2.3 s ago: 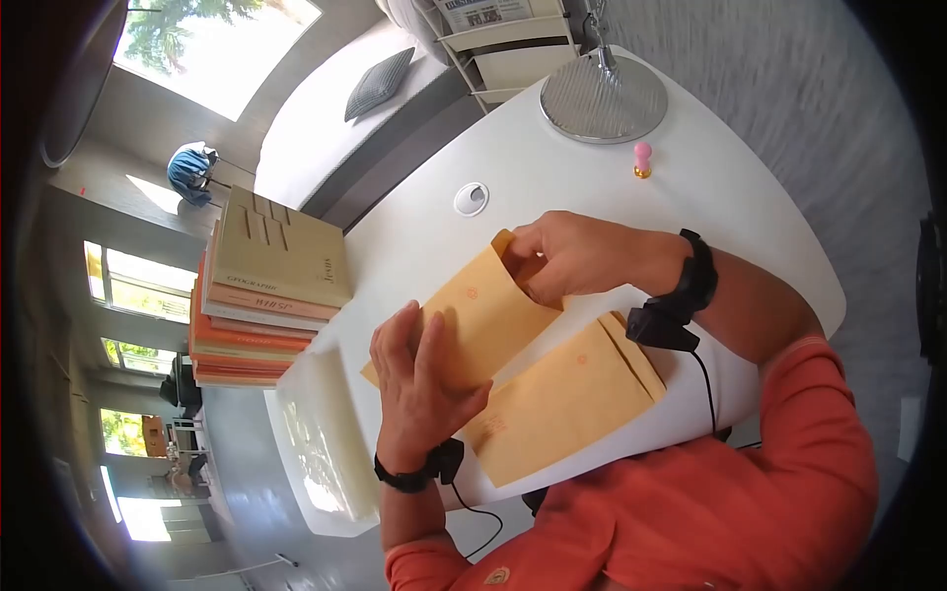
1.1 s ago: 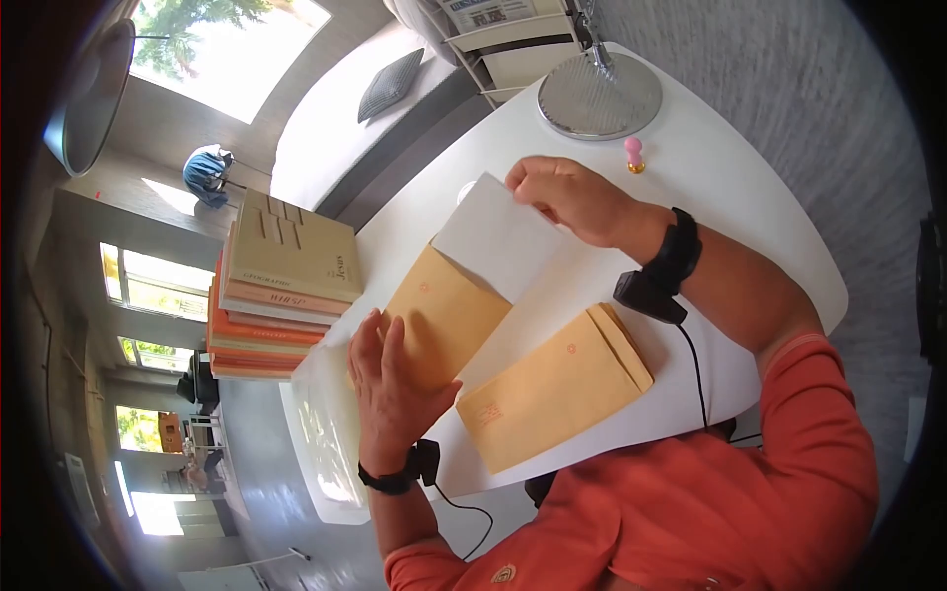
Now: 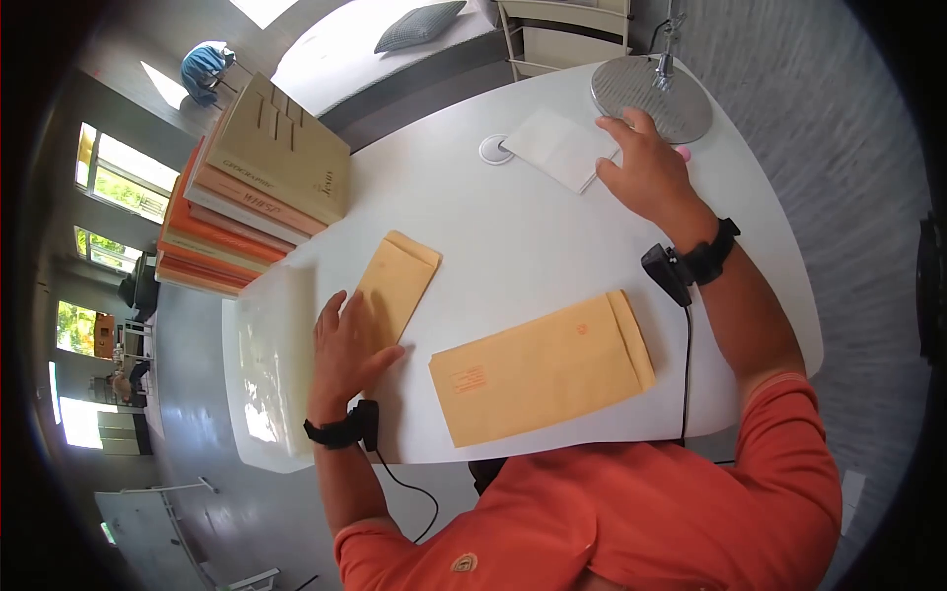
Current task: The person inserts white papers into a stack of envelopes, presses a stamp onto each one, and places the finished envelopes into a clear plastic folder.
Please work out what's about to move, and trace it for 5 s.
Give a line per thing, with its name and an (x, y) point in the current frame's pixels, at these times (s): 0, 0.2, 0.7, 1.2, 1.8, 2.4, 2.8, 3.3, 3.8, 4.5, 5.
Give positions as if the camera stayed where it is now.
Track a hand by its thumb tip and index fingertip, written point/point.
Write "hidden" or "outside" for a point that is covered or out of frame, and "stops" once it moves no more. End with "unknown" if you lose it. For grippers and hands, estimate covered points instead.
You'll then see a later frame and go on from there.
manila envelope: (388, 293) (379, 323) stops
manila envelope: (539, 369) (539, 369) (539, 369) (539, 369) (554, 361) (473, 307) (488, 307) (447, 298) (367, 316) (370, 319) (375, 342)
folded white paper: hidden hidden hidden hidden hidden hidden hidden (545, 214) (578, 132) (571, 139) (577, 141)
left hand: (387, 352)/(355, 294) (399, 353)/(369, 301) (404, 346)/(393, 311) (535, 425)/(529, 321) (550, 426)/(545, 324) (490, 363)/(445, 266) (490, 350)/(476, 263) (452, 352)/(420, 259) (380, 360)/(335, 293) (383, 356)/(345, 297) (533, 427)/(538, 329)
right hand: (606, 163)/(602, 127) (565, 185)/(561, 142) (568, 186)/(574, 167) (574, 181)/(574, 161) (589, 187)/(585, 168) (555, 269)/(534, 252) (543, 273)/(524, 271) (588, 181)/(567, 175) (618, 140)/(602, 125) (609, 150)/(612, 122) (603, 141)/(595, 136)

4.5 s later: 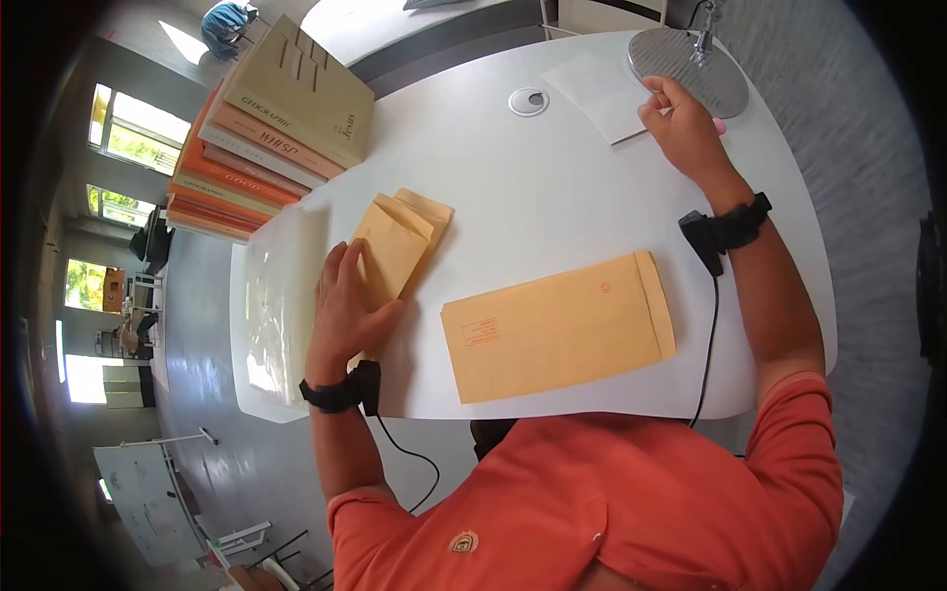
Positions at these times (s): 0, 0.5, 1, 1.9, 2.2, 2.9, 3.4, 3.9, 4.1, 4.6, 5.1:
manila envelope: (382, 263) (385, 284) (385, 284) (385, 284) (385, 284) (385, 284) (385, 284) hidden hidden hidden hidden
manila envelope: (556, 328) (556, 328) (561, 303) (507, 259) (492, 263) (371, 258) (385, 260) (379, 283) stops
folded white paper: hidden hidden hidden hidden (565, 215) (594, 68) (621, 93) (609, 108) (602, 101) stops
left hand: (392, 303)/(358, 240) (542, 388)/(557, 282) (535, 372)/(547, 271) (503, 330)/(471, 230) (489, 329)/(456, 229) (375, 309)/(337, 242) (390, 307)/(355, 246) (513, 362)/(495, 271) (533, 372)/(531, 275) (537, 383)/(541, 280) (529, 377)/(537, 277)
right hand: (642, 113)/(647, 87) (638, 101)/(630, 96) (615, 131)/(610, 115) (580, 220)/(574, 220) (592, 195)/(596, 199) (655, 79)/(639, 67) (649, 119)/(649, 100) (643, 138)/(635, 131) (644, 129)/(639, 124) (647, 133)/(645, 125) (642, 126)/(641, 113)

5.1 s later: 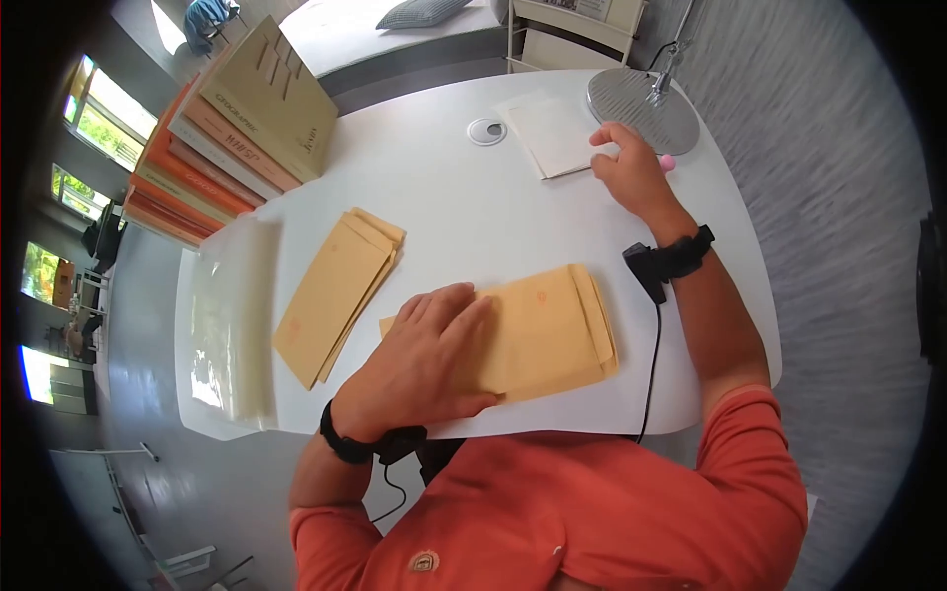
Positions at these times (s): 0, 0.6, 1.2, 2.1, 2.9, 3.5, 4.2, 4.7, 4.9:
manila envelope: (511, 337) (436, 263) (412, 271) (343, 273) (361, 235) (361, 235) (361, 235) hidden hidden
manila envelope: hidden (507, 347) (507, 347) (507, 347) (502, 330) (449, 282) (418, 281) (334, 281) (339, 278)
folded white paper: hidden hidden (517, 197) (562, 127) (558, 137) (558, 137) hidden hidden hidden
folded white paper: hidden hidden hidden hidden hidden hidden (529, 219) (553, 116) (553, 126)
left hand: (480, 396)/(489, 298) (439, 328)/(399, 229) (403, 333)/(374, 238) (352, 321)/(315, 255) (488, 398)/(490, 295) (436, 344)/(413, 252) (402, 350)/(376, 257) (334, 327)/(299, 267) (339, 325)/(302, 267)
right hand: (596, 160)/(596, 147) (529, 214)/(513, 198) (566, 177)/(551, 161) (590, 154)/(593, 136) (586, 151)/(583, 148) (525, 250)/(515, 233) (573, 198)/(549, 175) (599, 141)/(579, 117) (600, 157)/(576, 129)

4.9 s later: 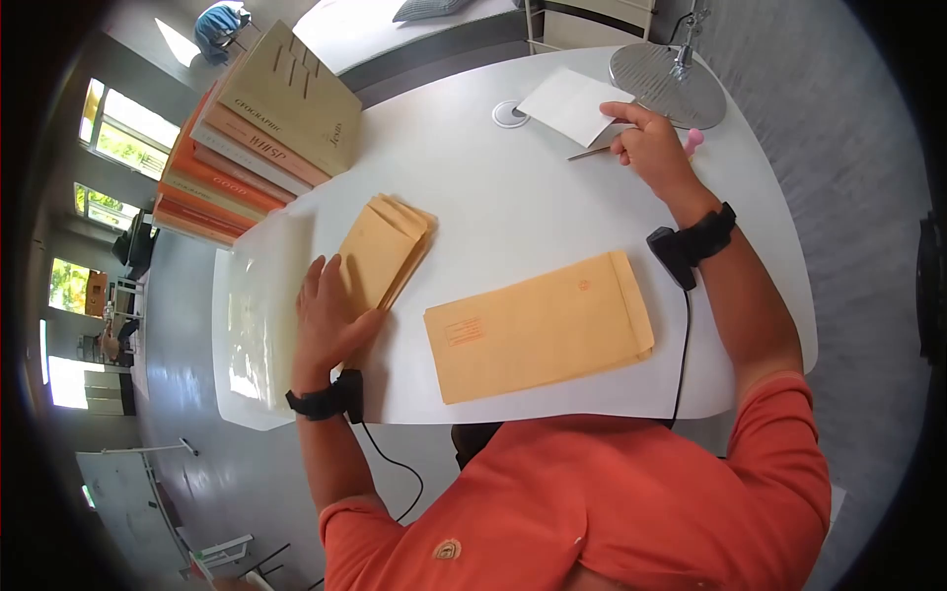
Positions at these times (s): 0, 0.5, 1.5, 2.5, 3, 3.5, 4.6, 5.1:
manila envelope: (537, 327) (537, 327) (481, 282) (491, 282) (487, 280) (448, 274) (338, 290) (338, 290)
manila envelope: hidden hidden (569, 335) (569, 335) (569, 335) (569, 335) (569, 335) (520, 320)
folded white paper: (574, 105) (569, 123) (569, 123) (569, 123) (569, 123) (569, 123) (569, 123) hidden
folded white paper: hidden hidden hidden hidden hidden (534, 230) (562, 89) (564, 116)
left hand: (372, 312)/(334, 258) (501, 391)/(490, 285) (472, 360)/(409, 258) (501, 336)/(462, 226) (492, 326)/(469, 228) (460, 323)/(437, 228) (500, 378)/(487, 276) (522, 383)/(518, 287)
right hand: (624, 133)/(598, 107) (623, 142)/(607, 111) (560, 220)/(548, 214) (540, 244)/(535, 219) (541, 271)/(521, 258) (566, 215)/(527, 215) (597, 93)/(586, 76) (588, 155)/(585, 131)

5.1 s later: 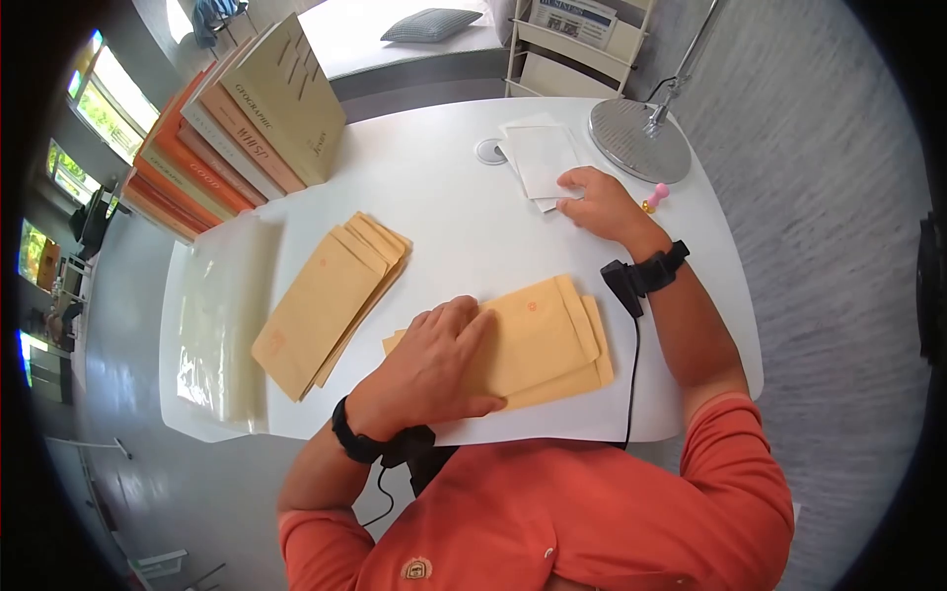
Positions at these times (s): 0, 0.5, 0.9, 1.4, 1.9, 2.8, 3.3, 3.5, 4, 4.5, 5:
manila envelope: (503, 343) (471, 284) (484, 294) (433, 294) (346, 285) (374, 259) (374, 259) (374, 259) hidden hidden hidden
manila envelope: hidden (514, 361) (514, 361) (514, 361) (514, 361) (519, 347) (463, 299) (466, 298) (421, 295) (333, 288) (331, 294)
folded white paper: (545, 160) (566, 156) stops
folded white paper: hidden hidden hidden (530, 237) (506, 134) (475, 151) stops
folded white paper: hidden hidden hidden hidden hidden hidden hidden hidden (513, 223) (526, 140) (471, 172)
left hand: (491, 406)/(492, 315) (439, 360)/(405, 255) (441, 356)/(427, 266) (409, 359)/(378, 263) (337, 338)/(306, 264) (496, 409)/(508, 316) (447, 373)/(414, 268) (452, 372)/(409, 268) (415, 362)/(371, 268) (334, 343)/(295, 273) (491, 412)/(490, 323)
right hand: (562, 198)/(561, 176) (551, 245)/(544, 230) (526, 267)/(511, 258) (565, 201)/(547, 175) (564, 149)/(555, 143) (573, 216)/(568, 214) (559, 258)/(546, 245) (539, 263)/(528, 255) (566, 198)/(554, 193) (586, 152)/(594, 103) (534, 196)/(540, 159)

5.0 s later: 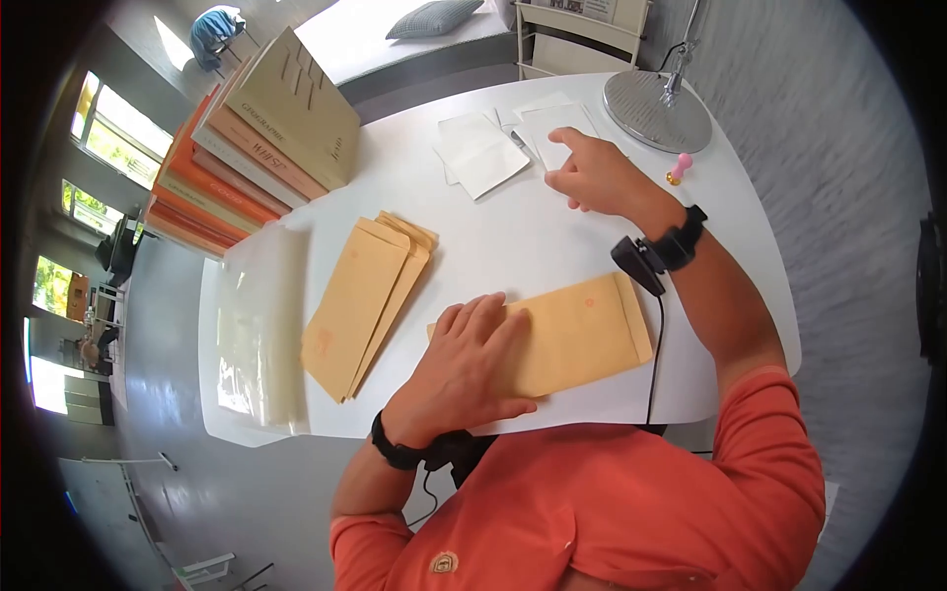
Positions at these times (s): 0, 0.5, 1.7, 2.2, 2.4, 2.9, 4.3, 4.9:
manila envelope: (545, 337) (533, 319) (480, 305) (496, 303) (491, 299) (478, 297) (362, 318) (362, 318)
manila envelope: hidden (564, 351) (564, 351) (564, 351) (564, 351) (564, 351) (564, 351) (557, 312)
folded white paper: hidden hidden hidden hidden hidden hidden (511, 148) (539, 152)
left hand: (527, 401)/(520, 312) (505, 389)/(489, 285) (487, 362)/(456, 269) (502, 350)/(484, 260) (487, 345)/(486, 264) (481, 339)/(486, 267) (548, 400)/(550, 313) (534, 381)/(537, 278)
right hand: (555, 178)/(558, 140) (613, 170)/(601, 158) (550, 272)/(520, 247) (545, 275)/(524, 252) (547, 273)/(537, 240) (534, 285)/(515, 258) (562, 168)/(558, 158) (601, 152)/(597, 153)

